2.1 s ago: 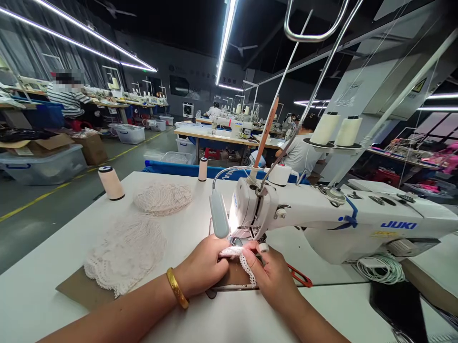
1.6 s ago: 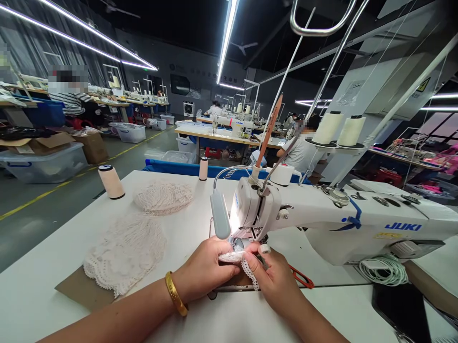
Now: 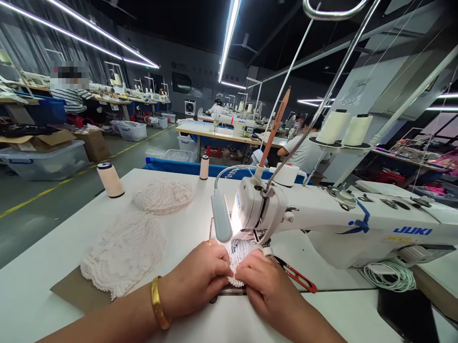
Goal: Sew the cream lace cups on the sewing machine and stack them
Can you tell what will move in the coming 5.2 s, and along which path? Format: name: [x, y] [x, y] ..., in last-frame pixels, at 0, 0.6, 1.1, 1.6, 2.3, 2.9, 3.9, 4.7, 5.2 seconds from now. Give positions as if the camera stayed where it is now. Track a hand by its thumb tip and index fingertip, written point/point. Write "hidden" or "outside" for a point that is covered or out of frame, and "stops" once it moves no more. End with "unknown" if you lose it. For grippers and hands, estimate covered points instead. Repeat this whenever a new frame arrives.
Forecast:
cream lace cup: [238, 259] [239, 254] [240, 251] [235, 247] [229, 285] [236, 281] [235, 257] [230, 241] [219, 231]
left hand: [230, 271]/[228, 287] [229, 262]/[229, 276] [224, 264]/[229, 275] unknown
right hand: [251, 276]/[237, 284] [254, 275]/[236, 275] [255, 271]/[237, 270] [254, 265]/[236, 255] [246, 277]/[235, 283] [254, 272]/[243, 281] [253, 278]/[238, 283] [254, 263]/[235, 248] unknown

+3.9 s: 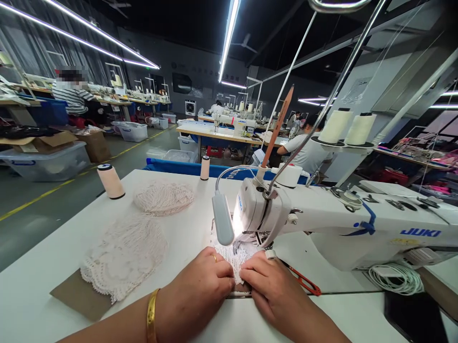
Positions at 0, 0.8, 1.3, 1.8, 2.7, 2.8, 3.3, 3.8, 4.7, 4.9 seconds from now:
cream lace cup: [237, 259] [231, 243] [220, 233] [222, 251] [230, 317] [233, 313] [232, 310] [232, 311] [251, 319] [248, 313]
left hand: [226, 280]/[227, 299] [228, 252]/[228, 264] [222, 261]/[214, 262] [196, 247]/[194, 252] [226, 268]/[227, 284] [225, 269]/[230, 283] [225, 263]/[240, 267] [228, 265]/[238, 274] [228, 271]/[227, 278] [231, 270]/[230, 287]
right hand: [255, 281]/[240, 286] [256, 265]/[237, 250] unknown

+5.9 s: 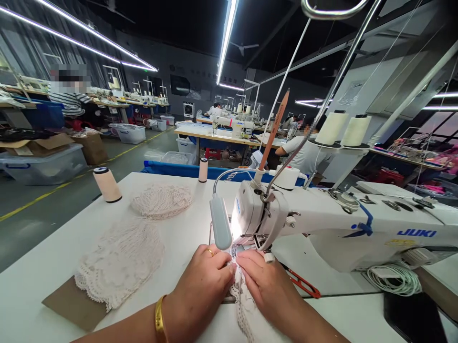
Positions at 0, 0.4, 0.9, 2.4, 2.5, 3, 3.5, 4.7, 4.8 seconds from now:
cream lace cup: [245, 300] [246, 302] [242, 292] [239, 264] [239, 263] [241, 260] [241, 257] [227, 274] [230, 274]
left hand: [228, 266]/[229, 280] [228, 267]/[230, 279] [227, 268]/[236, 275] [233, 280]/[231, 294] [232, 276]/[230, 288] [227, 275]/[225, 289] [231, 259]/[227, 275] [222, 266]/[222, 278] [224, 270]/[222, 280]
right hand: [249, 266]/[236, 270] [250, 265]/[234, 266] [238, 292]/[237, 283] [242, 293]/[242, 298] [243, 288]/[242, 295] [243, 283]/[237, 286] [244, 273]/[240, 278] [247, 273]/[234, 277] [248, 272]/[235, 276]

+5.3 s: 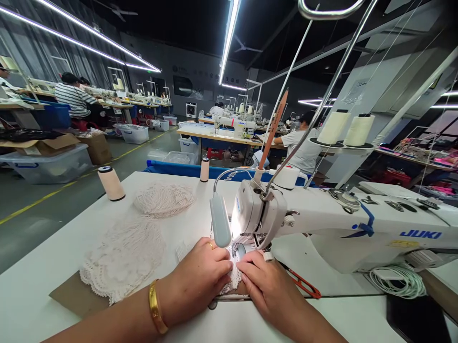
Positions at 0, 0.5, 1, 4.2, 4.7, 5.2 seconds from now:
cream lace cup: [230, 273] [230, 267] [228, 260] [162, 199] stops
cream lace cup: [124, 256] [124, 256] [124, 256] [132, 272] [113, 328] outside
left hand: [228, 269]/[226, 279] [229, 277]/[225, 289] [225, 272]/[224, 290] [132, 281]/[125, 279] [159, 281]/[153, 286] [222, 336]/[231, 297]

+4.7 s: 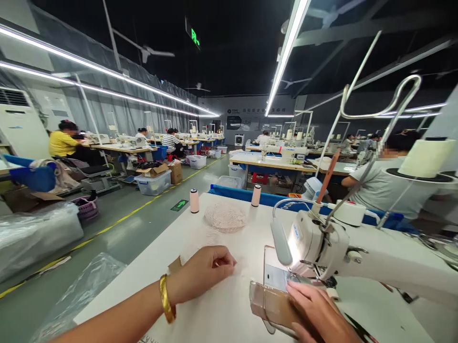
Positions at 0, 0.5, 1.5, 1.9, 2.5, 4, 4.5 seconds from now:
cream lace cup: [211, 291] outside [291, 332] [294, 335] [294, 332] [291, 335] [292, 326]
left hand: [234, 272]/[229, 276] outside/[291, 318] [298, 309]/[292, 320] [293, 311]/[286, 308] [298, 308]/[294, 314] [287, 293]/[286, 309] [284, 293]/[289, 302]
right hand: [290, 327]/[284, 288] [295, 303]/[292, 303] [295, 304]/[295, 310] [298, 306]/[304, 321] [300, 307]/[299, 311] [302, 301]/[295, 300] [309, 297]/[296, 300]

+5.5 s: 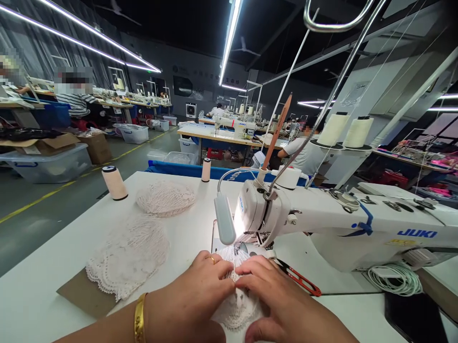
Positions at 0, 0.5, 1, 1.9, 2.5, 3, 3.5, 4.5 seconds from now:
cream lace cup: [236, 289] [235, 257] [235, 261] [241, 260] [238, 257] [241, 261] [241, 258] [233, 251]
left hand: [228, 312]/[232, 302] [228, 265]/[233, 264] [240, 272]/[229, 278] [230, 268]/[228, 284] [242, 255]/[232, 276] [234, 277]/[229, 293] [228, 272]/[238, 281] [230, 256]/[230, 257]
right hand: [240, 319]/[238, 291] [250, 259]/[246, 267] [249, 261]/[247, 271] [248, 272]/[253, 288] [250, 260]/[241, 264] [255, 282]/[241, 288] [258, 278]/[241, 280] [254, 264]/[239, 256]

